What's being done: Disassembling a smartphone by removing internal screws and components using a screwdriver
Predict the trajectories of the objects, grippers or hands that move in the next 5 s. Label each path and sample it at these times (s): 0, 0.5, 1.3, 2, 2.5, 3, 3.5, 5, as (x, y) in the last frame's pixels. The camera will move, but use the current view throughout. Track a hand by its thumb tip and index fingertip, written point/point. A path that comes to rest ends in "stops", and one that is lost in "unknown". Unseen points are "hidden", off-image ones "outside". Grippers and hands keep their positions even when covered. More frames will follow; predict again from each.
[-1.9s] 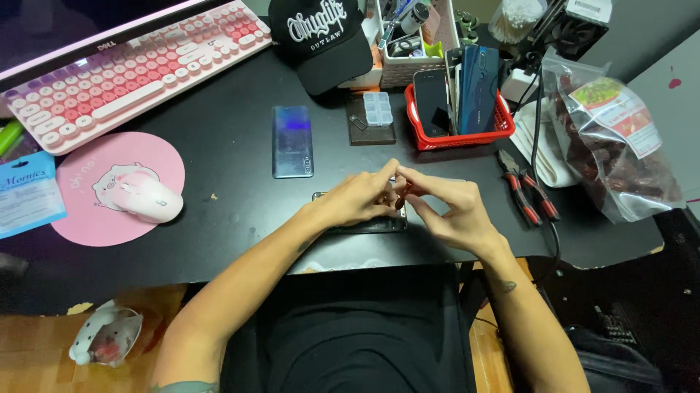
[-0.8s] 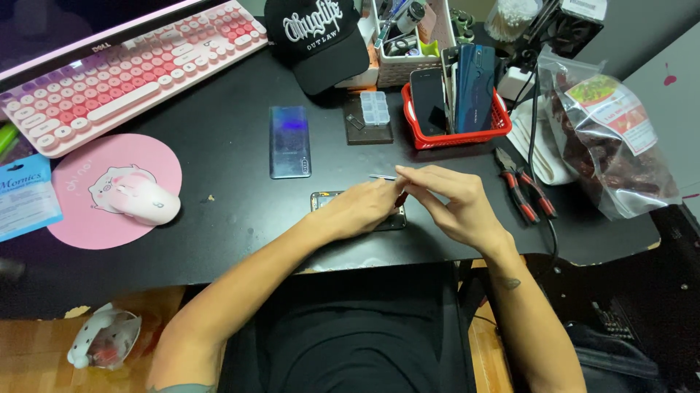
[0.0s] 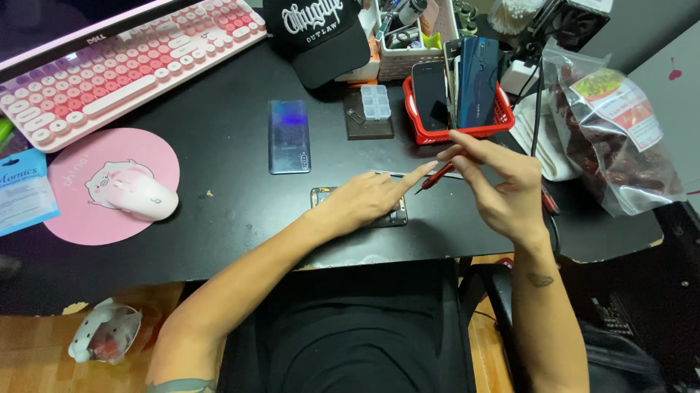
red precision screwdriver: (437, 175) (449, 173) (438, 176) (434, 173) (416, 196) (414, 203) stops
left hand: (398, 197)/(427, 165) (400, 201)/(429, 176) (359, 137)/(356, 81) (360, 127)/(356, 74) (389, 186)/(393, 166) (385, 242)/(405, 197) stops
right hand: (454, 159)/(447, 133) (467, 150)/(463, 126) (451, 156)/(444, 133) (442, 152)/(436, 131) (421, 183)/(419, 170) (419, 195)/(418, 186) (418, 197)/(418, 190) (421, 192)/(424, 189)

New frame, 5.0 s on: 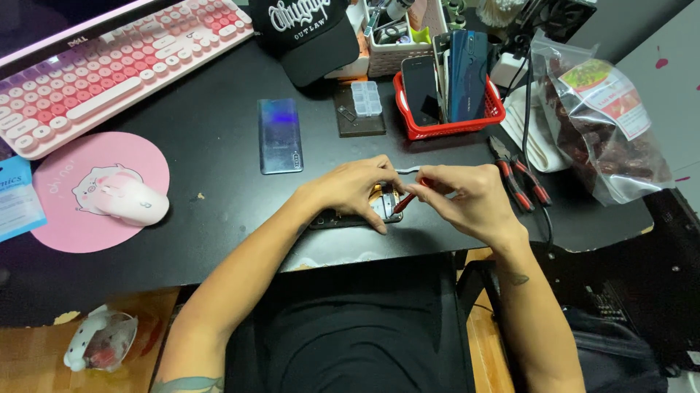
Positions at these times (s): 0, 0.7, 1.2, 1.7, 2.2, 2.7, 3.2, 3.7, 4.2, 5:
red precision screwdriver: (408, 198) (405, 201) (403, 201) (402, 215) (386, 219) (399, 179) (399, 182) (400, 182) (391, 191) (387, 192)
opened smartphone with orange flex cables: (354, 206) (354, 206) (354, 206) (360, 223) (353, 214) (343, 197) stops
left hand: (382, 236)/(399, 193) (406, 217)/(417, 209) (412, 223)/(409, 204) (406, 215)/(415, 204) (390, 202)/(393, 194) (391, 182)/(363, 173) stops
right hand: (414, 187)/(418, 183) (410, 190)/(400, 185) (416, 190)/(400, 190) (415, 195)/(405, 198) (388, 214)/(375, 192) (392, 194)/(413, 145) (390, 197)/(416, 155) (390, 196)/(413, 157) (379, 196)/(387, 178) (377, 196)/(385, 174)

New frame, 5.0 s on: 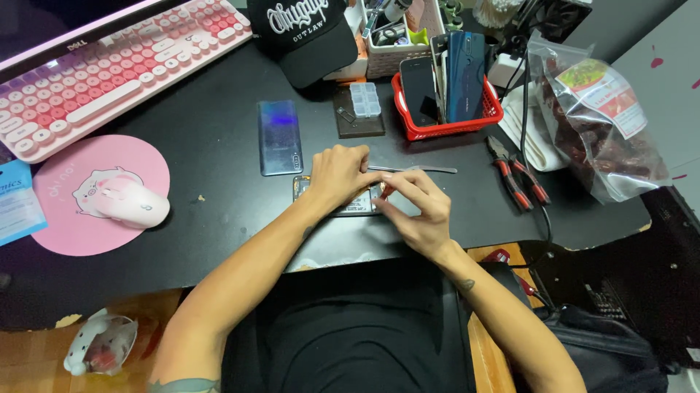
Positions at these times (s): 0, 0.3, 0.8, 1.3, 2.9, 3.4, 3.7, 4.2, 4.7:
left hand: (387, 178)/(359, 172) (387, 178)/(359, 172) (388, 177)/(359, 173) (386, 177)/(359, 172) (274, 289)/(266, 289) unknown
right hand: (376, 197)/(383, 174) (376, 197)/(380, 174) (373, 199)/(384, 170) (377, 196)/(384, 165) (375, 200)/(390, 162) (379, 199)/(388, 165) (379, 201)/(387, 170) (383, 192)/(392, 164) (392, 185)/(398, 159)

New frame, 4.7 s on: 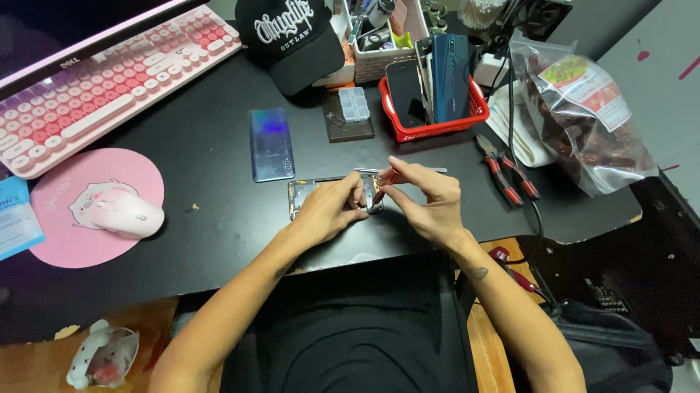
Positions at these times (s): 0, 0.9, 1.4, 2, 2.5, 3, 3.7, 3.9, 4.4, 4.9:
red precision screwdriver: (384, 188) (385, 187) (393, 182) (406, 174) (396, 173) (395, 174) (392, 184) (392, 185) (391, 189) (386, 192)
left hand: (363, 218)/(357, 198) (367, 216)/(362, 195) (369, 206)/(370, 201) (369, 190)/(372, 192) (340, 123)/(336, 105) (342, 116)/(335, 99) (369, 223)/(378, 197) stops
right hand: (381, 187)/(385, 161) (384, 181)/(386, 159) (397, 177)/(396, 153) (417, 160)/(420, 134) (402, 160)/(401, 137) (402, 161)/(402, 137) (390, 176)/(391, 157) (392, 175)/(392, 156) (392, 181)/(391, 167) (387, 186)/(383, 169)

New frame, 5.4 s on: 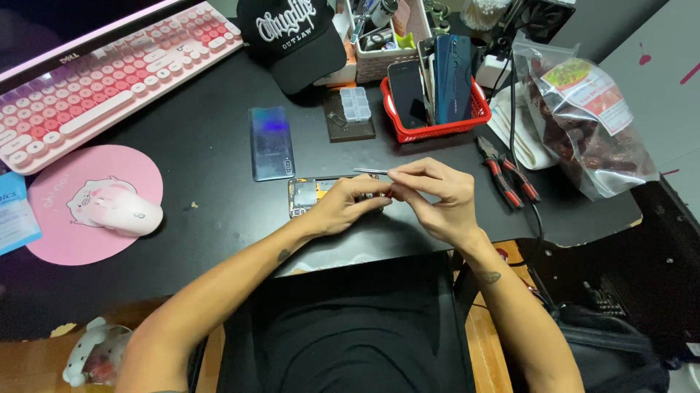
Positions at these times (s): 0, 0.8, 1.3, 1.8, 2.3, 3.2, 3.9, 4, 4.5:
red precision screwdriver: (390, 191) (390, 187) (390, 188) (381, 182) stops
left hand: (392, 202)/(405, 189) (399, 195)/(405, 189) (400, 205)/(403, 187) (398, 197)/(390, 182) (393, 192)/(388, 175) (385, 186)/(387, 180) (382, 184)/(386, 179) (385, 186)/(381, 179) (384, 187)/(389, 181)
right hand: (391, 182)/(388, 177) (395, 174)/(391, 167) (394, 176)/(389, 170) (387, 182)/(382, 177) (383, 177)/(378, 171) (379, 167)/(374, 161) stops

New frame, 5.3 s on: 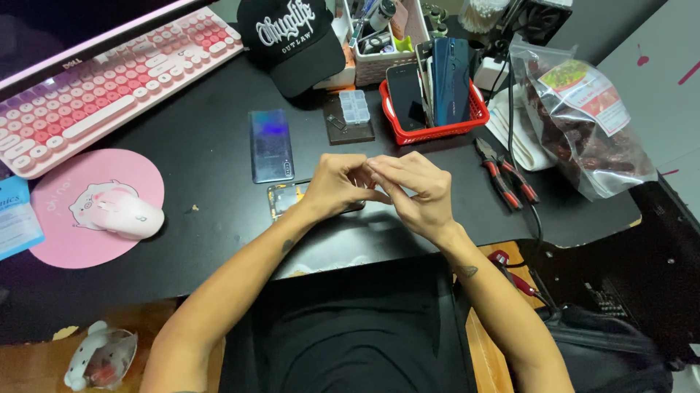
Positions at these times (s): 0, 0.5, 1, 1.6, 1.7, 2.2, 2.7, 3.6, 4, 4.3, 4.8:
red precision screwdriver: (370, 180) (365, 187) (365, 187) (367, 185) (367, 184) (385, 172) (405, 156) (399, 213) (400, 210) (401, 209) (406, 205)
opened smartphone with orange flex cables: (315, 199) (306, 200) (310, 198) (328, 201) (327, 201) stops
left hand: (387, 196)/(376, 182) (361, 203)/(371, 191) (368, 200)/(375, 192) (380, 197)/(375, 191) (382, 196)/(374, 193) (367, 229)/(363, 174) (358, 227)/(351, 181) (356, 217)/(348, 180) stops
right hand: (374, 172)/(370, 166) (369, 180)/(364, 175) (368, 180)/(363, 174) (372, 179)/(365, 176) (369, 179)/(364, 174) (381, 172)/(376, 148) (394, 168)/(387, 165) (387, 211)/(386, 209) (378, 215)/(386, 204) (379, 213)/(387, 205) (387, 211)/(391, 205)

